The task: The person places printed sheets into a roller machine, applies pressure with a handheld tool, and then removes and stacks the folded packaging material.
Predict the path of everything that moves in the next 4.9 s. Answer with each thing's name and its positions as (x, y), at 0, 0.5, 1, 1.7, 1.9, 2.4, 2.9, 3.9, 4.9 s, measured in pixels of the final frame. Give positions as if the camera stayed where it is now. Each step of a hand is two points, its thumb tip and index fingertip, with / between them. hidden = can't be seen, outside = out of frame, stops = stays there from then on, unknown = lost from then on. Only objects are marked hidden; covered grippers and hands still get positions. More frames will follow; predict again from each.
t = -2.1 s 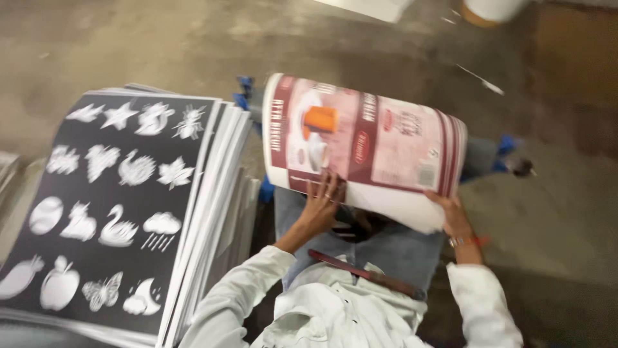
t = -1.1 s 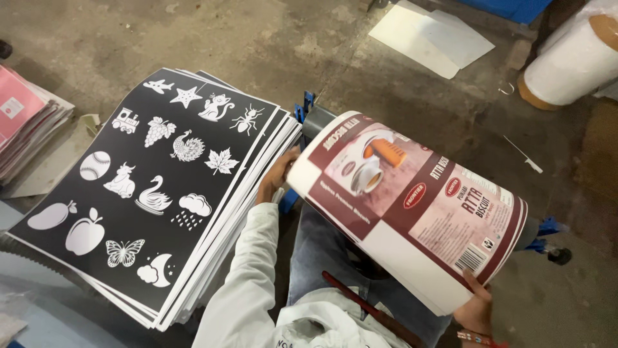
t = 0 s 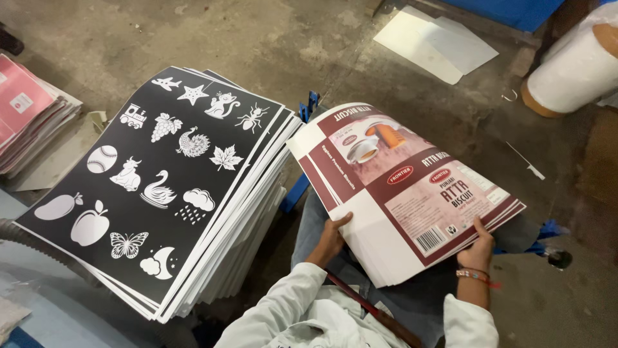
stack of printed biscuit box sheets: (401, 189) (408, 200) (380, 192) (373, 209) (371, 217) (403, 198) (439, 206) (394, 148) (394, 179)
left hand: (350, 215)/(352, 209) (332, 218)/(329, 205) (291, 202)/(291, 193) (282, 192)/(289, 193) (291, 194)/(298, 196) (314, 174)/(316, 169) (336, 161)/(345, 159) (354, 202)/(370, 199) (368, 246)/(370, 247)
right hand: (479, 217)/(472, 210) (464, 248)/(461, 237) (386, 276)/(377, 276) (461, 233)/(490, 232) (456, 245)/(468, 248) (498, 248)/(496, 254) (507, 253)/(511, 246) (489, 230)/(484, 193) (416, 133)/(420, 103)

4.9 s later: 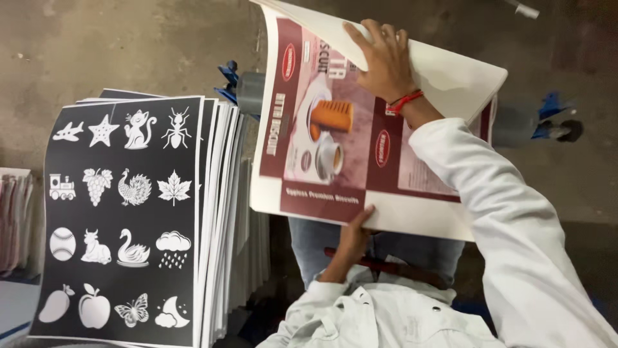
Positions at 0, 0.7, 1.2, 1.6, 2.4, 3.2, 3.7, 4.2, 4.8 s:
stack of printed biscuit box sheets: (362, 130) (447, 125) (413, 113) (393, 142) (80, 264) outside outside outside hidden
long red knife with wooden handle: (391, 270) (391, 270) (391, 270) (391, 270) (391, 270) (391, 270) (391, 270) (391, 270) (370, 264)
gray roller wrapped in printed sheets: (488, 121) (488, 121) (488, 121) (488, 121) (488, 121) (488, 121) (488, 121) (488, 121) (328, 115)
left hand: (369, 210)/(372, 207) (417, 66)/(378, 28) (283, 98)/(284, 89) (259, 169)/(255, 151) outside outside outside outside (326, 95)/(318, 90)
right hand: (362, 66)/(349, 28) (497, 165)/(491, 159) (503, 177)/(502, 179) (481, 200)/(478, 196) (320, 234)/(305, 219) unknown

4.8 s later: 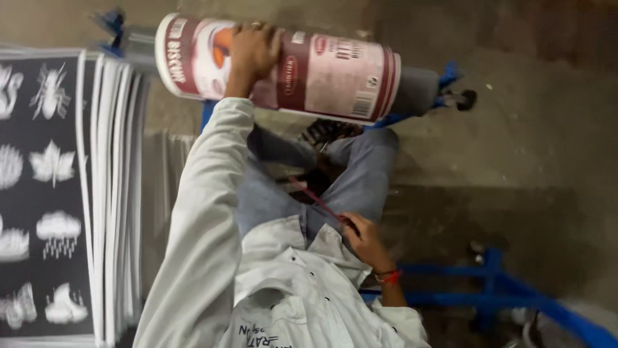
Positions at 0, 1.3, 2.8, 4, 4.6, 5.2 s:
long red knife with wooden handle: (326, 207) (390, 110) (358, 106) (396, 83) (397, 81) (397, 108)
gray roller wrapped in printed sheets: (280, 70) (295, 76) (285, 76) (284, 71) (283, 72) (298, 72)
left hand: (278, 33)/(269, 29) (331, 51)/(316, 39) (294, 70)/(308, 54) (306, 84)/(304, 47) (306, 82)/(305, 47) (314, 82)/(316, 42)
right hand: (346, 226)/(341, 216) (389, 107)/(390, 107) (360, 105)/(363, 104) (399, 85)/(402, 90) (399, 90)/(404, 96) (395, 108)/(398, 113)

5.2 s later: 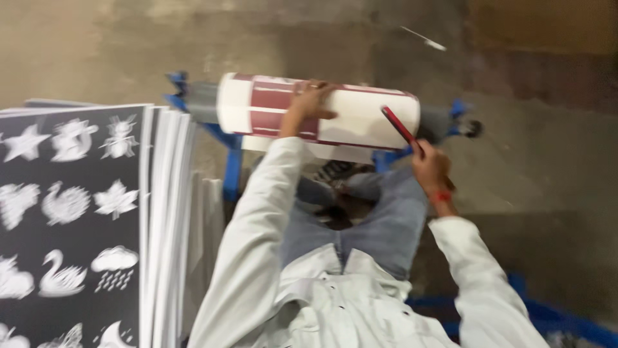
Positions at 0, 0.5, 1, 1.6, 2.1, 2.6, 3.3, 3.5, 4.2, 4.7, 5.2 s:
long red knife with wooden handle: (413, 143) (319, 150) (266, 121) (377, 127) (374, 131) (409, 130) (411, 151) (407, 154) (398, 163) (316, 155) (383, 164)
gray roller wrapped in printed sheets: (319, 112) (334, 116) (330, 109) (325, 104) (320, 104) (315, 108) (312, 107) (312, 109) (311, 113) (318, 115) (317, 112)
left hand: (334, 121)/(336, 87) (341, 116)/(345, 94) (354, 114)/(343, 108) (357, 102)/(340, 86) (351, 103)/(337, 83) (330, 119)/(333, 103) (330, 119)/(331, 90) (329, 118)/(330, 88) (339, 119)/(327, 87) (327, 102)/(332, 90) (327, 95)/(331, 80)
right hand: (411, 143)/(414, 147) (312, 160)/(307, 151) (279, 142)/(264, 121) (368, 132)/(342, 123) (365, 135)/(338, 126) (394, 133)/(375, 131) (385, 159)/(380, 144) (369, 154)/(367, 130) (394, 159)/(382, 164) (314, 151)/(309, 158) (387, 161)/(374, 167)

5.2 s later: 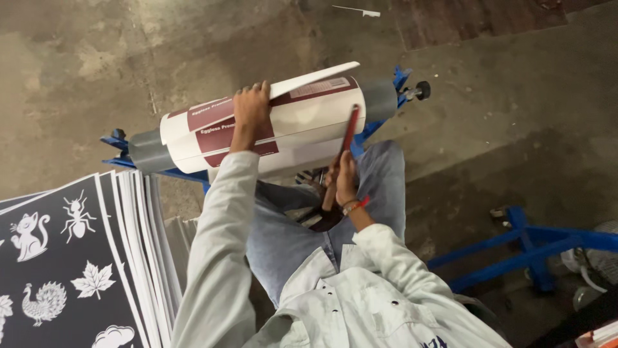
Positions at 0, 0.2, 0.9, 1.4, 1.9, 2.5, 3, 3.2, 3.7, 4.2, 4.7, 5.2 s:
long red knife with wooden handle: (343, 155) (357, 131) (287, 177) (356, 139) (282, 171) (322, 159) (328, 154) (278, 177) (296, 200) (355, 123) (326, 141) (316, 161)
left hand: (267, 103)/(266, 88) (275, 112)/(276, 92) (277, 117)/(277, 101) (271, 114)/(265, 96) (272, 121)/(273, 104) (274, 112)/(274, 98) (274, 113)/(272, 111) (276, 117)/(274, 113) (274, 114)/(267, 94) (272, 109)/(267, 92) (274, 110)/(269, 96) (275, 121)/(268, 104)
right hand: (346, 150)/(336, 160) (360, 130)/(351, 136) (287, 166)/(285, 169) (345, 143)/(343, 147) (277, 163)/(276, 168) (319, 150)/(319, 156) (321, 157)/(321, 160) (268, 172)/(265, 176) (293, 194)/(292, 197) (351, 118)/(349, 120) (323, 131)/(322, 138) (310, 147)/(305, 154)

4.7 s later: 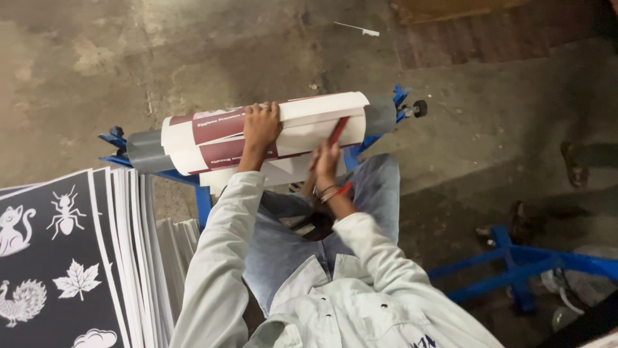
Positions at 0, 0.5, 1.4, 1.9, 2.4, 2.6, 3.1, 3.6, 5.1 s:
long red knife with wooden handle: (326, 153) (318, 172) (356, 136) (280, 185) (373, 129) (372, 132) (372, 130) (365, 133) (379, 148)
gray roller wrapped in printed sheets: (264, 132) (266, 132) (261, 129) (266, 127) (254, 140) (254, 143) (254, 139) (253, 138) (271, 136)
left hand: (277, 120)/(273, 106) (278, 131)/(272, 114) (269, 114)/(267, 98) (275, 129)/(274, 109) (265, 131)/(264, 123) (264, 130)/(264, 123) (265, 126)/(264, 120) (266, 121)/(263, 108) (271, 116)/(268, 114)
right hand: (324, 142)/(322, 150) (312, 158)/(307, 165) (351, 129)/(349, 133) (278, 167)/(276, 174) (362, 125)/(374, 130) (362, 126)/(372, 131) (367, 128)/(375, 133) (364, 131)/(373, 136) (354, 154)/(367, 151)

